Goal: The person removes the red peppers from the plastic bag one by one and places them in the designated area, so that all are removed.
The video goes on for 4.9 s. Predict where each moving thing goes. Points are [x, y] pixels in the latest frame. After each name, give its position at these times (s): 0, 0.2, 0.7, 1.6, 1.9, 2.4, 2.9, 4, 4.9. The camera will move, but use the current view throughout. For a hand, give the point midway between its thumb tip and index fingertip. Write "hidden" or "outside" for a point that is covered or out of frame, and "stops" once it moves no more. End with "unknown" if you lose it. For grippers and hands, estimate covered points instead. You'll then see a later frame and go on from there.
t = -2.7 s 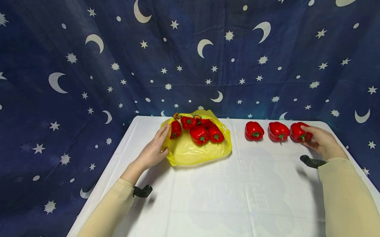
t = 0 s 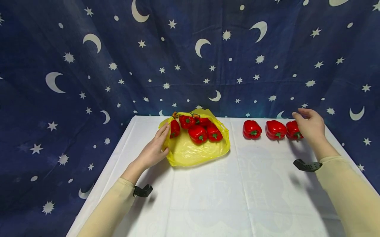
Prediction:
red bell pepper: [198, 134] [198, 134] [198, 134] [198, 134] [198, 134] [198, 134] [195, 133] [190, 138] [190, 143]
right hand: [302, 110] [294, 109] [260, 114] [216, 135] [208, 136] [198, 133] [195, 132] [189, 139] [189, 141]

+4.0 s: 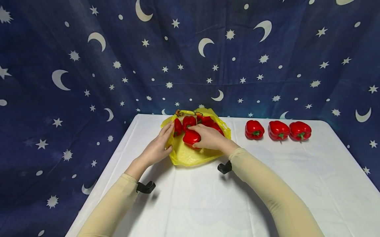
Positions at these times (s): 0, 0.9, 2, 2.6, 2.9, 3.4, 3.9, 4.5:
red bell pepper: [192, 138] [192, 142] [192, 143] [191, 143] [191, 142] [195, 139] [218, 127] [260, 118]
right hand: [191, 138] [191, 140] [190, 138] [190, 141] [190, 141] [196, 135] [222, 122] [267, 113]

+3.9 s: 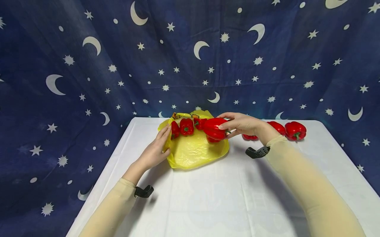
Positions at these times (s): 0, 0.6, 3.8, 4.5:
red bell pepper: [215, 128] [256, 119] [315, 133] [315, 133]
right hand: [219, 124] [263, 113] [335, 123] [315, 102]

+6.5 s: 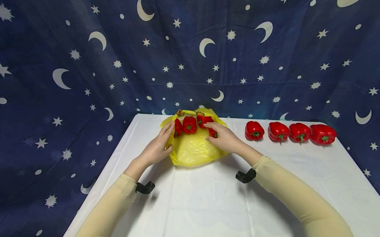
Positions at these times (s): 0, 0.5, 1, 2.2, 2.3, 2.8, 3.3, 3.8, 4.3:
red bell pepper: [189, 125] [189, 125] [189, 125] [186, 127] [186, 127] [190, 133] stops
right hand: [206, 132] [193, 127] [190, 125] [184, 125] [184, 125] [188, 130] stops

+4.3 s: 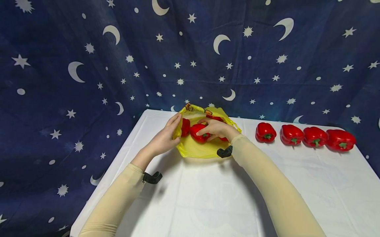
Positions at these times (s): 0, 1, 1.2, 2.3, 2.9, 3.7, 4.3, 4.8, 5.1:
red bell pepper: [200, 133] [213, 133] [222, 134] [270, 155] [274, 158] stops
right hand: [198, 130] [216, 128] [227, 129] [276, 151] [280, 154] [279, 154] [285, 148] [267, 134] [234, 137]

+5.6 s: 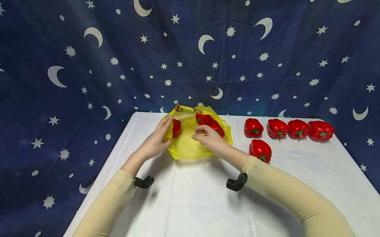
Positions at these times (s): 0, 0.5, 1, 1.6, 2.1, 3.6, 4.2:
red bell pepper: [176, 128] [176, 128] [176, 128] [177, 130] [177, 130] [177, 132] [184, 130]
right hand: [194, 133] [186, 124] [176, 125] [179, 124] [177, 123] [174, 129] [187, 126]

